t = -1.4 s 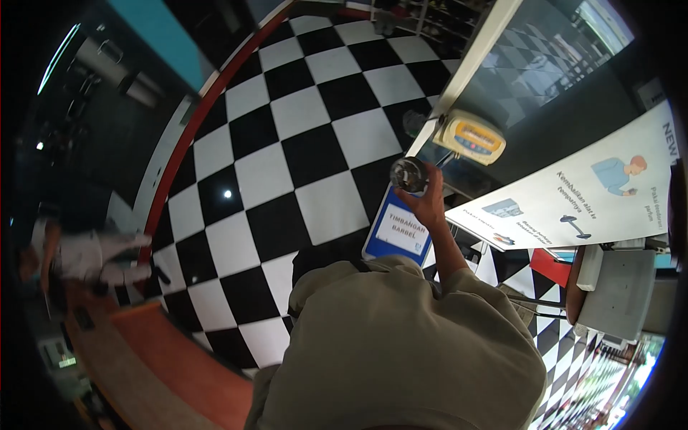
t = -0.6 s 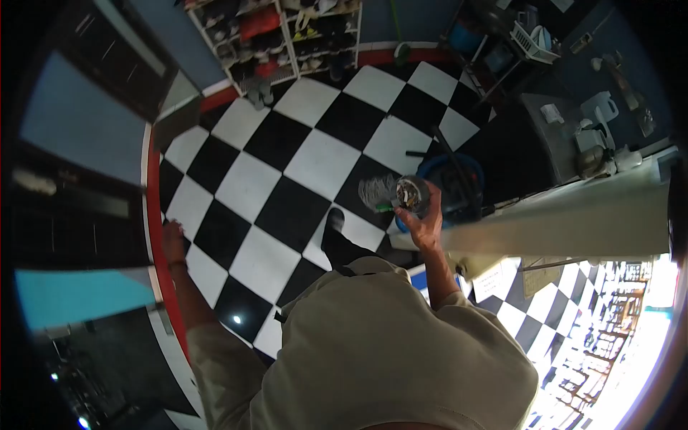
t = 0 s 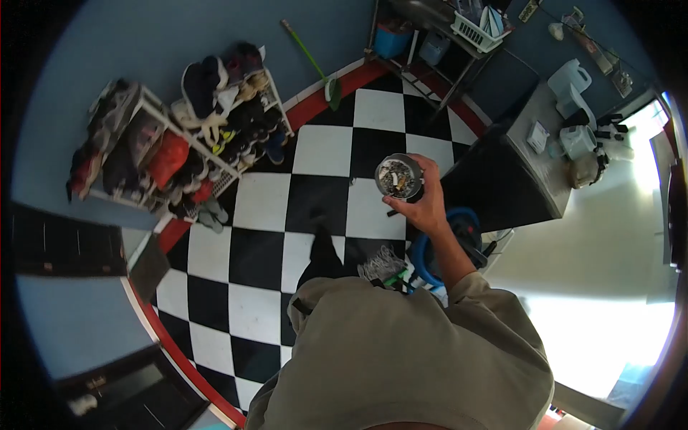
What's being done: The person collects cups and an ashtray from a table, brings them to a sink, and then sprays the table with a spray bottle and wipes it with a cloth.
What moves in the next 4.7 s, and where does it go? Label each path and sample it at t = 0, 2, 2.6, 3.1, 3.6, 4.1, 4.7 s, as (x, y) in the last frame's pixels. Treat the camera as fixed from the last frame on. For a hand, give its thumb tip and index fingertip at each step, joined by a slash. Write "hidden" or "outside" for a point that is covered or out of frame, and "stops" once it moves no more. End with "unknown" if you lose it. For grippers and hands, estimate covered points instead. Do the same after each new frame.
round metal ashtray: (399, 177) hidden hidden (374, 23) (391, 11) (385, 111) (311, 387)

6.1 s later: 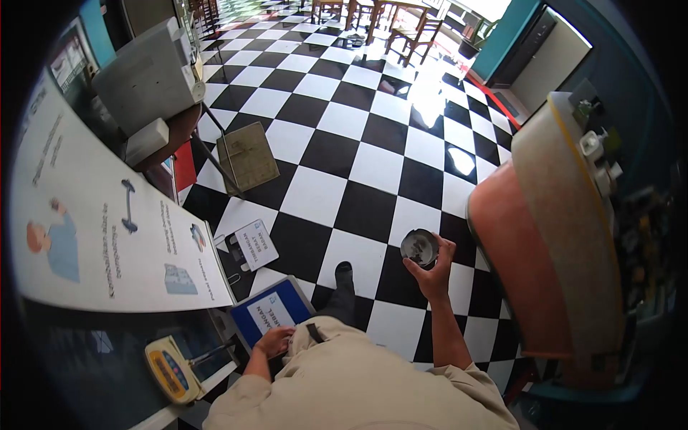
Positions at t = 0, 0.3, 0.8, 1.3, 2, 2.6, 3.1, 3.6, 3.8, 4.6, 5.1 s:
round metal ashtray: (419, 248) (436, 186) (415, 69) (394, 36) (377, 3) outside outside stops
left hand: (287, 326)/(294, 331) (342, 176)/(335, 182) (315, 152)/(316, 157) (319, 75)/(319, 79) (324, 38)/(325, 42) (332, 1)/(331, 3) outside outside outside outside outside
right hand: (405, 260)/(432, 235) (427, 183)/(444, 171) (411, 65)/(421, 60) (390, 31)/(398, 29) outside outside outside outside outside outside outside

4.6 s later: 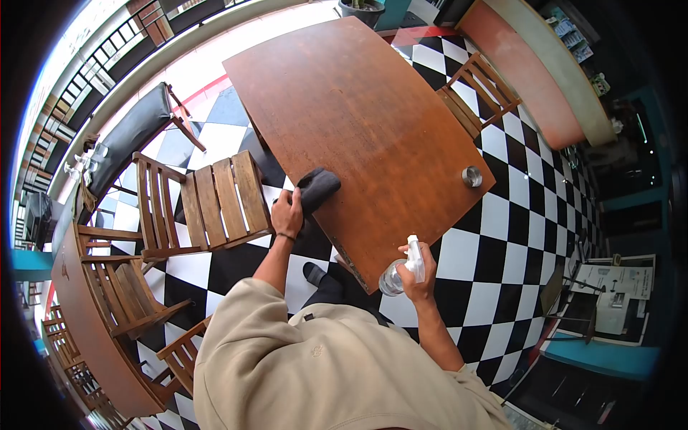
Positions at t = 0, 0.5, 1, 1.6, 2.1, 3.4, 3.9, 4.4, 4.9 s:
clear spray bottle with white trigger: (401, 271) (378, 296) (305, 234) (369, 186) (388, 109) (315, 53) (318, 65) (235, 136) (286, 140)
black cleaning cloth: (315, 189) (254, 305) (236, 232) (226, 189) (239, 152) (177, 166) (174, 158) (184, 154) (184, 163)
left hand: (296, 190)/(290, 200) (231, 293)/(237, 304) (217, 219)/(215, 233) (211, 173)/(206, 187) (224, 136)/(216, 151) (161, 159)/(160, 173) (159, 149)/(159, 163) (173, 139)/(168, 153) (173, 147)/(170, 160)
right hand: (402, 264)/(407, 250) (375, 287)/(379, 277) (299, 219)/(305, 211) (376, 162)/(383, 160) (392, 90)/(396, 90) (317, 31)/(321, 31) (322, 42)/(326, 40) (237, 117)/(243, 113) (295, 121)/(303, 119)

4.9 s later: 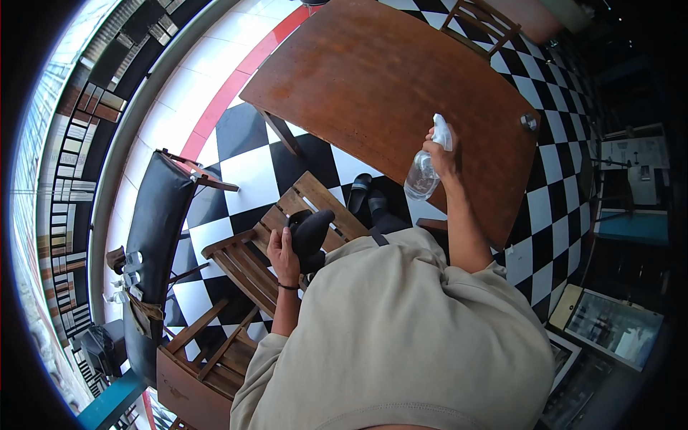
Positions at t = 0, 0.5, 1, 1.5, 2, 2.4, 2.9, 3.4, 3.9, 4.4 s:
clear spray bottle with white trigger: (427, 164) (471, 194) (510, 199) (504, 166) (520, 165) stops
black cleaning cloth: (308, 235) (329, 208) (412, 207) (431, 195) (440, 169) (460, 121) (472, 109) (478, 102) (446, 148) (437, 141)
left hand: (285, 227)/(287, 243) (306, 201)/(305, 218) (393, 194)/(389, 213) (417, 186)/(410, 204) (440, 163)/(421, 170) (454, 120)/(444, 107) (472, 120)/(477, 99) (447, 77)/(441, 68) (403, 161)/(405, 154) (426, 142)/(425, 121)
right hand: (429, 143)/(431, 137) (467, 178)/(467, 170) (501, 190)/(500, 182) (498, 152)/(495, 141) (514, 154)/(520, 147) (514, 158)/(531, 165) (475, 116)/(483, 106) (515, 109)/(523, 105) (476, 192)/(471, 183) (427, 152)/(447, 136)

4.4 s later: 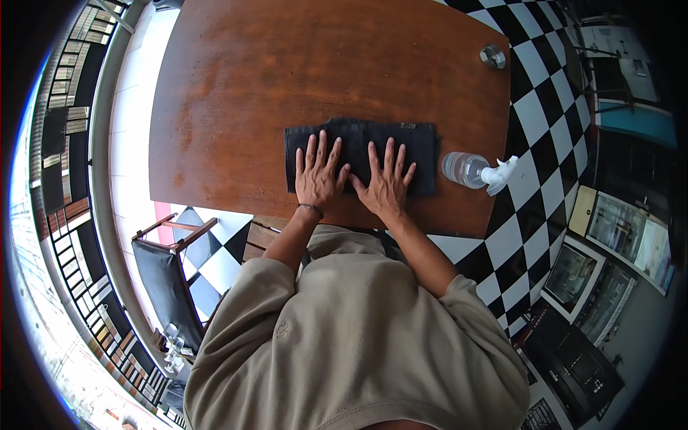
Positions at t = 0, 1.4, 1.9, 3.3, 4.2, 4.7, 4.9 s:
black cleaning cloth: (360, 157) (309, 189) (286, 65) (227, 27) (178, 176) (162, 79) (200, 2)
left hand: (345, 166)/(335, 138) (194, 194)/(197, 203) (193, 192)/(193, 204) (208, 207)/(217, 203) (215, 215)/(223, 208) (212, 209)/(224, 204) (213, 206)/(226, 200)
right hand: (352, 177)/(372, 143) (306, 230)/(301, 211) (287, 69)/(291, 38) (229, 27)/(233, 3) (197, 205)/(180, 200) (159, 79)/(156, 61) (197, 3)/outside

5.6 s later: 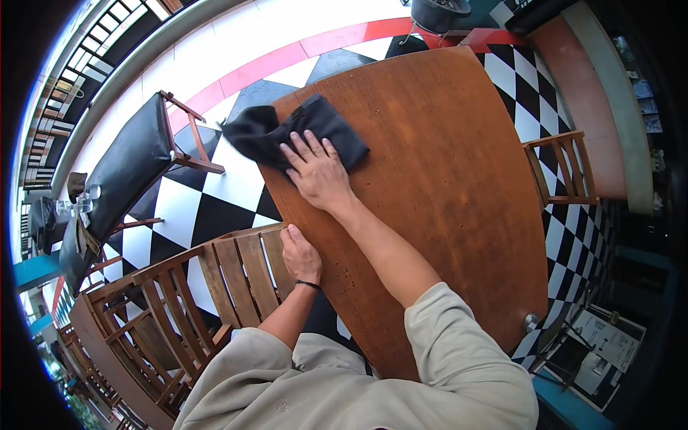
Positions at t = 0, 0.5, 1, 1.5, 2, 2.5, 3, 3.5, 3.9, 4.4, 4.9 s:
black cleaning cloth: (296, 134) (338, 69) (464, 56) (296, 173) (454, 110) (457, 131) (333, 340) (406, 422) outside outside (553, 407)
left hand: (290, 225)/(297, 231) (292, 225)/(297, 232) (295, 226)/(293, 229) (289, 228)/(291, 227) (288, 228)/(293, 229) (282, 235)/(279, 230) (280, 329)/(268, 309) (404, 414)/(405, 404) outside (513, 426)/(501, 427) (577, 399)/(575, 394)
right hand: (294, 166)/(294, 143) (346, 67)/(358, 48) (466, 60)/(476, 58) (299, 202)/(298, 176) (469, 123)/(487, 113) (441, 149)/(455, 143) (343, 350)/(349, 334) (420, 429)/(416, 427) outside outside (545, 413)/(543, 406)

